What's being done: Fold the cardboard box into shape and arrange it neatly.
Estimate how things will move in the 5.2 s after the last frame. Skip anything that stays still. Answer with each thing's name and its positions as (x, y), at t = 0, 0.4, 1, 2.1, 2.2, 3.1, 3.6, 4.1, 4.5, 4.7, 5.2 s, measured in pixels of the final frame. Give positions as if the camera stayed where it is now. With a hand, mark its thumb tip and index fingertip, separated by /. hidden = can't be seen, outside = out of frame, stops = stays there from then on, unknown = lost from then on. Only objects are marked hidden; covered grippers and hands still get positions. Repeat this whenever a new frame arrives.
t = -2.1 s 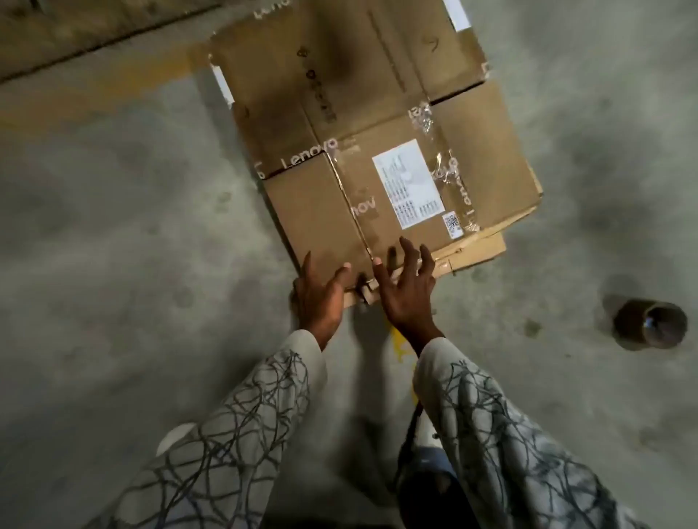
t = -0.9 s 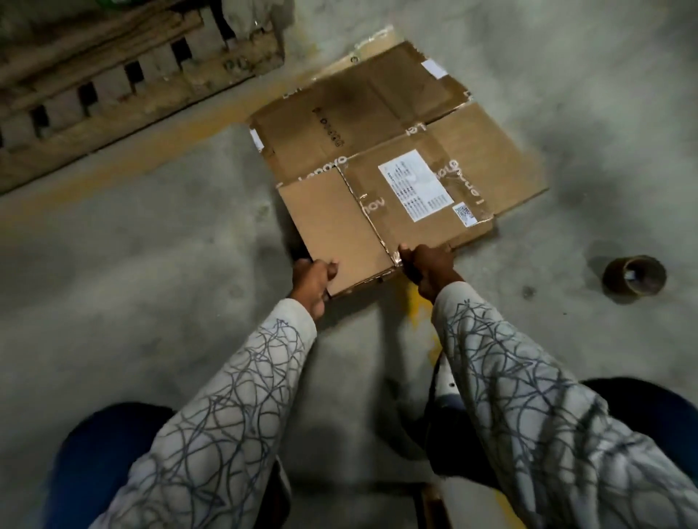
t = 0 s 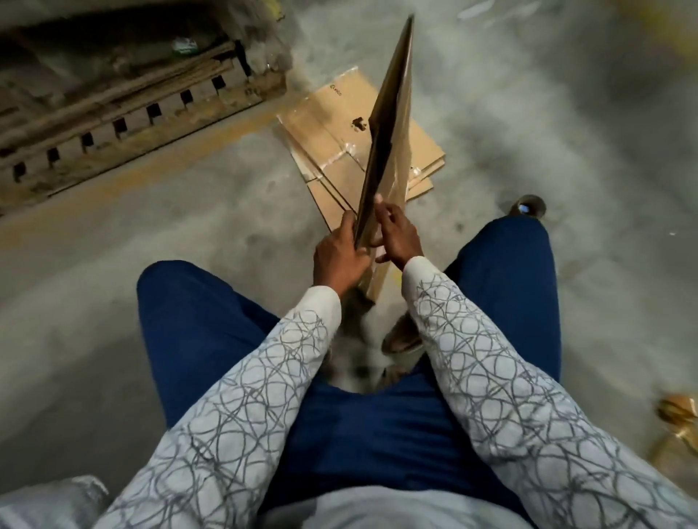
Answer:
Lenovo cardboard box: (388, 158) (392, 172) (364, 198) (341, 190) (336, 189) (342, 197) (337, 196) (329, 201) (344, 196) (347, 196) (356, 199)
left hand: (367, 248)/(355, 221) (400, 260)/(375, 251) (322, 240)/(318, 242) (270, 233)/(261, 227) (266, 234)/(257, 229) (272, 243)/(264, 239) (268, 244)/(256, 237) (270, 244)/(259, 240) (268, 243)/(254, 237) (274, 244)/(259, 231) (345, 237)/(316, 201)
right hand: (373, 196)/(376, 204) (390, 220)/(389, 225) (402, 235)/(400, 253) (352, 246)/(345, 258) (346, 247)/(345, 259) (336, 288)/(338, 237) (326, 256)/(335, 240) (282, 157)/(278, 97) (308, 208)/(312, 189) (313, 212)/(316, 187) (348, 222)/(337, 192)

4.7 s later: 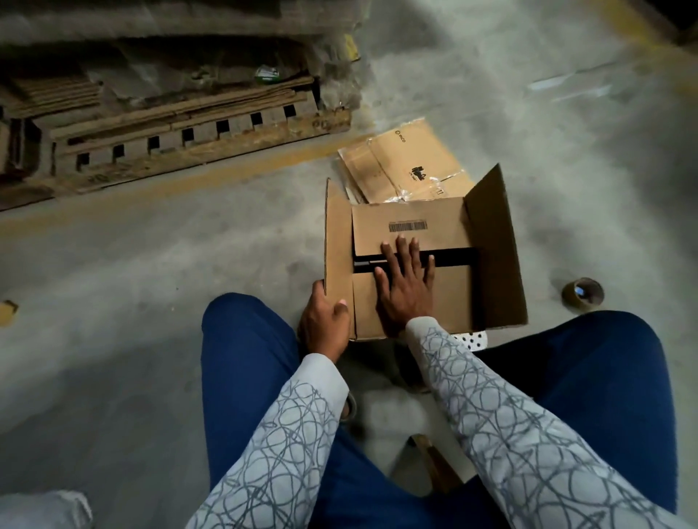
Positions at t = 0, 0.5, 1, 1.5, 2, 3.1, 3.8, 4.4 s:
Lenovo cardboard box: (420, 260) (431, 264) (421, 267) (418, 268) (417, 269) (415, 267) (432, 253) (446, 261)
left hand: (340, 298)/(325, 281) (417, 307)/(393, 263) (411, 308)/(401, 272) (409, 302)/(388, 270) (429, 226)/(411, 197) (347, 238)/(335, 245) (373, 246)/(359, 239) (433, 252)/(417, 224)
right hand: (382, 270)/(389, 244) (417, 287)/(410, 253) (476, 308)/(514, 283) (420, 336)/(429, 314) (429, 322)/(428, 344) (487, 254)/(484, 264) (507, 262)/(503, 267) (525, 263)/(524, 260)

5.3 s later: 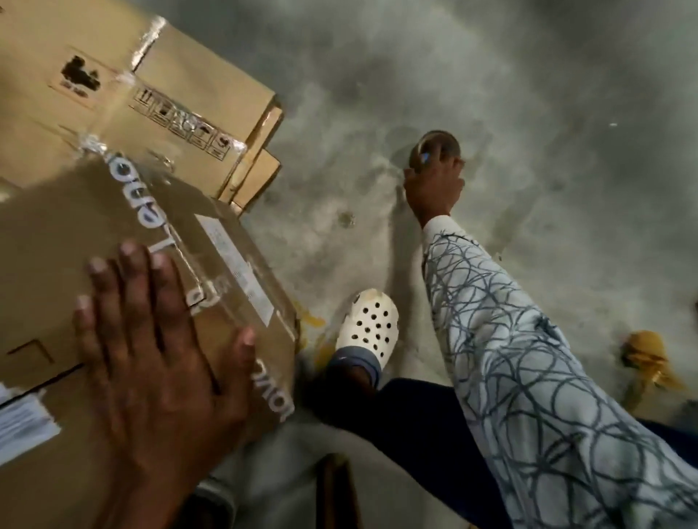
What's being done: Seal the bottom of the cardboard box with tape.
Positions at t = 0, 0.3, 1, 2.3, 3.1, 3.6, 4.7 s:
Lenovo cardboard box: (131, 338) (99, 333) (53, 366) (81, 382) stops
brown packing tape roll: (436, 153) (435, 153) (105, 327) outside outside outside hidden
cutter blade with blue grip: (425, 157) (421, 157) (104, 338) outside outside outside outside
left hand: (236, 325)/(146, 260) (239, 316)/(149, 256) (61, 381)/(67, 342) outside outside outside unknown
right hand: (409, 174)/(433, 146) (416, 164)/(424, 153) (183, 419)/(100, 386) outside outside outside unknown

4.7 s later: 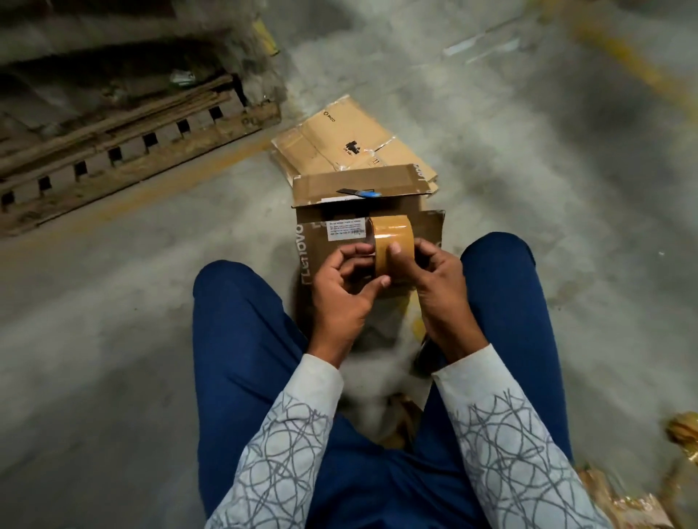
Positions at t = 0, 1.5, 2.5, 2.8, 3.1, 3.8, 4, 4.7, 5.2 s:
brown packing tape roll: (392, 244) (407, 260) (415, 258) (419, 259) (417, 264) (410, 263) (410, 263) (413, 259) (419, 251)
left hand: (388, 279)/(369, 250) (388, 266)/(386, 248) (391, 263)/(383, 256) (390, 261)/(386, 259) (386, 270)/(382, 265) (382, 273)/(377, 257) (382, 269)/(380, 260) (382, 261)/(377, 258) (376, 257)/(378, 270)
right hand: (395, 250)/(388, 243) (411, 273)/(410, 257) (409, 276)/(409, 258) (411, 276)/(411, 263) (409, 280)/(408, 270) (400, 280)/(401, 267) (402, 282)/(402, 266) (405, 277)/(405, 261) (415, 276)/(413, 265)

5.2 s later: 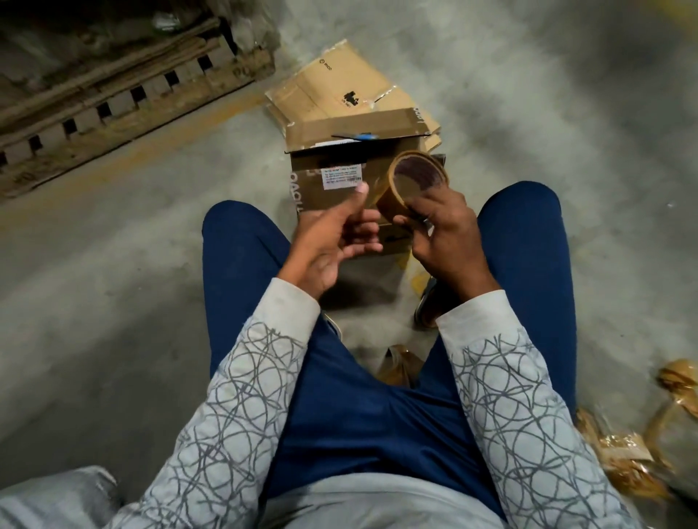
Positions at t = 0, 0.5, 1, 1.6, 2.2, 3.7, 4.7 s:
brown packing tape roll: (412, 187) (389, 180) (349, 237) (353, 173) (354, 176) (344, 169) (344, 156)
cutter blade with blue grip: (356, 136) (356, 136) (356, 136) (352, 139) (354, 150) (362, 110) (324, 101)
left hand: (367, 192)/(370, 208) (355, 212)/(358, 206) (336, 224)/(332, 217) (335, 151)/(334, 150) (329, 159)/(331, 161) (324, 171)/(322, 172) (289, 175)/(291, 174)
right hand: (408, 213)/(406, 203) (396, 217)/(385, 205) (397, 175)/(395, 167) (362, 146)/(369, 137) (367, 155)/(370, 151) (359, 129)/(365, 135) (332, 113)/(341, 110)

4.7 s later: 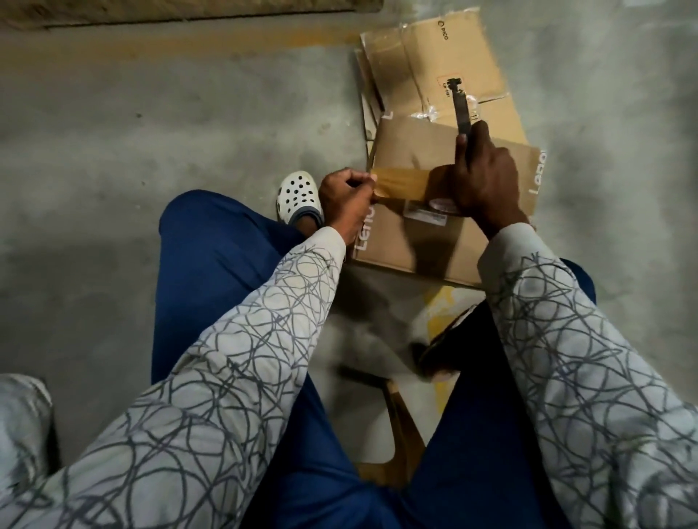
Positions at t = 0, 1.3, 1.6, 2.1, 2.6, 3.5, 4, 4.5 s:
brown packing tape roll: (447, 191) (429, 188) (489, 194) (579, 212) (568, 224) (588, 224) (561, 236) (538, 236)
cutter blade with blue grip: (461, 113) (445, 118) (462, 135) (590, 149) (577, 170) (609, 156) (577, 177) (563, 184)
left hand: (369, 180)/(372, 180) (400, 222)/(391, 171) (409, 213)/(393, 170) (408, 211)/(392, 169) (410, 212)/(394, 169) (411, 213)/(392, 169) (411, 213)/(393, 169) (413, 207)/(399, 162)
right hand: (464, 135)/(472, 131) (443, 141)/(450, 136) (476, 157)/(486, 143) (589, 171)/(599, 167) (576, 190)/(587, 182) (607, 178)/(617, 178) (569, 199)/(580, 199) (551, 202)/(559, 205)

